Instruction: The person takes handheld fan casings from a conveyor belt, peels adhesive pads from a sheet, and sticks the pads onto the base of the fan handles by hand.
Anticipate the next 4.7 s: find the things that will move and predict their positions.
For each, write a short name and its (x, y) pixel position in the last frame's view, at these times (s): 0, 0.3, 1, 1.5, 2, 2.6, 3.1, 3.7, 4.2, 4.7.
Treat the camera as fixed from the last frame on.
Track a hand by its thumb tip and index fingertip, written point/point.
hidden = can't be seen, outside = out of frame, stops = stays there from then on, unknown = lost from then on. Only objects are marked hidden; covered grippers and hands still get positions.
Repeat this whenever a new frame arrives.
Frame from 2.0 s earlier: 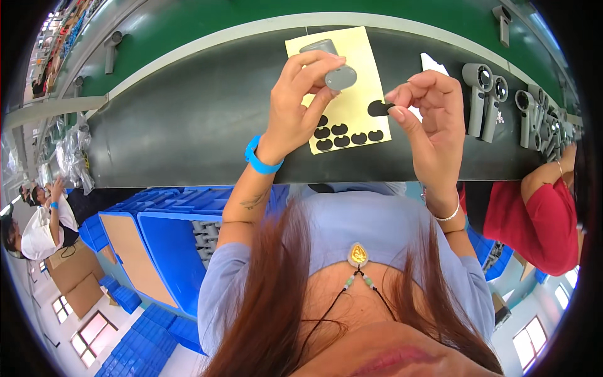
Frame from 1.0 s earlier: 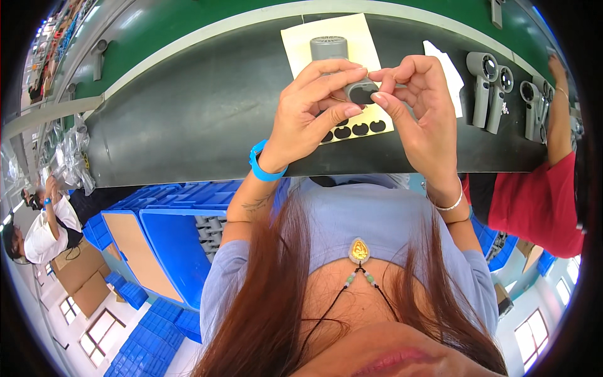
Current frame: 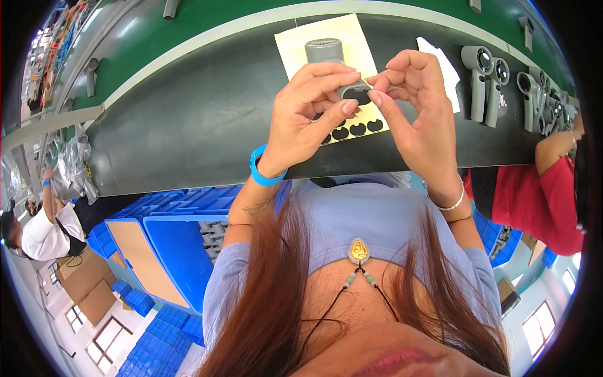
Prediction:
gray handheld fan casing: (337, 71) (338, 72) outside outside (114, 57) stops
gray handheld fan casing: hidden hidden outside outside outside (241, 91) (243, 106) (316, 99) (320, 101) (324, 98)
black oval adhesive pad: (357, 95) (356, 98) outside hidden hidden hidden hidden hidden hidden hidden
black oval adhesive pad: (318, 107) (318, 107) (318, 107) (318, 107) (318, 107) (318, 107) (320, 102) (356, 115) (347, 116) (348, 117)
left hand: (351, 105)/(357, 77) (351, 107)/(357, 79) outside outside outside (264, 74)/(245, 48) (269, 94)/(251, 67) (320, 109)/(330, 86) (340, 122)/(343, 92) (341, 123)/(348, 94)

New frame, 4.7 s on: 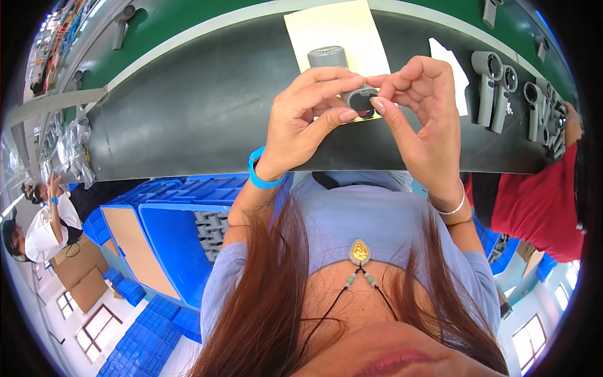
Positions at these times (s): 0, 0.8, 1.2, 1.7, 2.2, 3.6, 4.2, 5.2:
gray handheld fan casing: (341, 76) (345, 78) (345, 77) (347, 78) (345, 77) (329, 34) (116, 46) (116, 46)
gray handheld fan casing: hidden hidden hidden hidden hidden outside outside (497, 81)
black oval adhesive pad: (362, 101) (368, 104) (371, 103) (373, 103) (369, 106) (342, 61) hidden hidden
left hand: (351, 111)/(359, 82) (355, 113)/(360, 82) (360, 121)/(363, 82) (360, 111)/(366, 84) (358, 110)/(364, 86) (334, 56)/(333, 40) unknown
right hand: (379, 101)/(399, 72) (382, 102)/(403, 74) (385, 99)/(410, 70) (387, 100)/(412, 72) (385, 103)/(403, 76) (351, 55)/(326, 33) outside (495, 98)/(508, 88)

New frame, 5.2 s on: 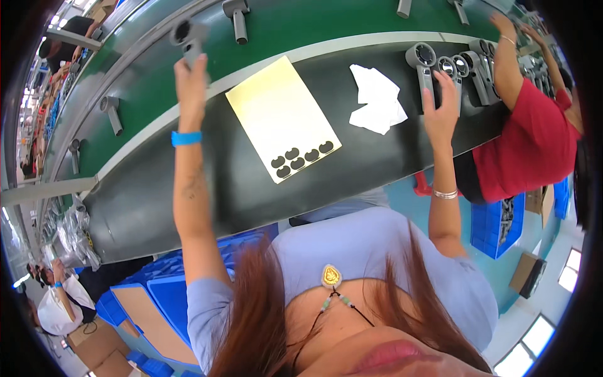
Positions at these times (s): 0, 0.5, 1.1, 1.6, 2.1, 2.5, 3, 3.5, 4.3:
gray handheld fan casing: (189, 44) (398, 78) (390, 99) stops
gray handheld fan casing: (405, 7) (400, 1) (295, 65) (280, 148) (277, 147) (273, 150) (297, 174) (281, 176) (295, 175)
black oval adhesive pad: (326, 147) (326, 147) (326, 147) (326, 147) (330, 147) (363, 146) (330, 180) (324, 193) (315, 190)
yellow backing sheet: (284, 118) (284, 118) (284, 118) (284, 118) (287, 116) (290, 140) stops
left hand: (204, 58)/(196, 60) (405, 103)/(384, 85) (321, 102)/(315, 57) (290, 130)/(294, 129) (289, 123)/(294, 119) (269, 131)/(265, 107) (308, 168)/(297, 145) (303, 186)/(283, 167) (317, 195)/(307, 166)
right hand: (429, 88)/(437, 71) (399, 14)/(400, 5) (356, 46)/(337, 49) (340, 148)/(340, 137) (340, 141)/(341, 137) (372, 141)/(374, 137) (348, 168)/(363, 139) (340, 183)/(351, 157) (334, 180)/(342, 156)

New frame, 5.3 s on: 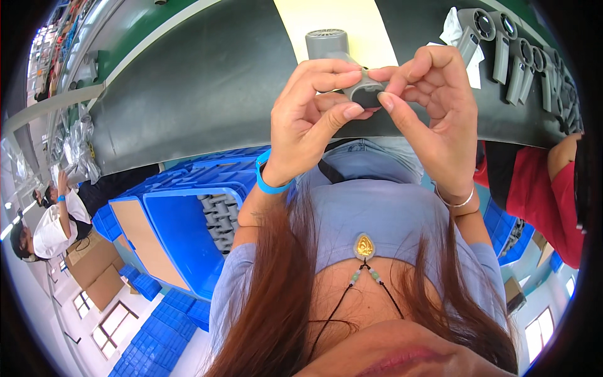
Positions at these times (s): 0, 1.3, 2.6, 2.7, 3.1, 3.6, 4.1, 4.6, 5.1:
gray handheld fan casing: (343, 65) (342, 64) (343, 64) (343, 64) (343, 63) (345, 64) (336, 56) outside outside
black oval adhesive pad: (367, 96) (367, 92) (367, 93) (367, 93) (366, 93) (371, 95) (364, 82) outside hidden
left hand: (354, 106)/(357, 77) (351, 101)/(353, 72) (352, 102)/(353, 74) (351, 102)/(352, 74) (353, 102)/(354, 75) (358, 97)/(360, 75) (356, 93)/(361, 62) outside outside

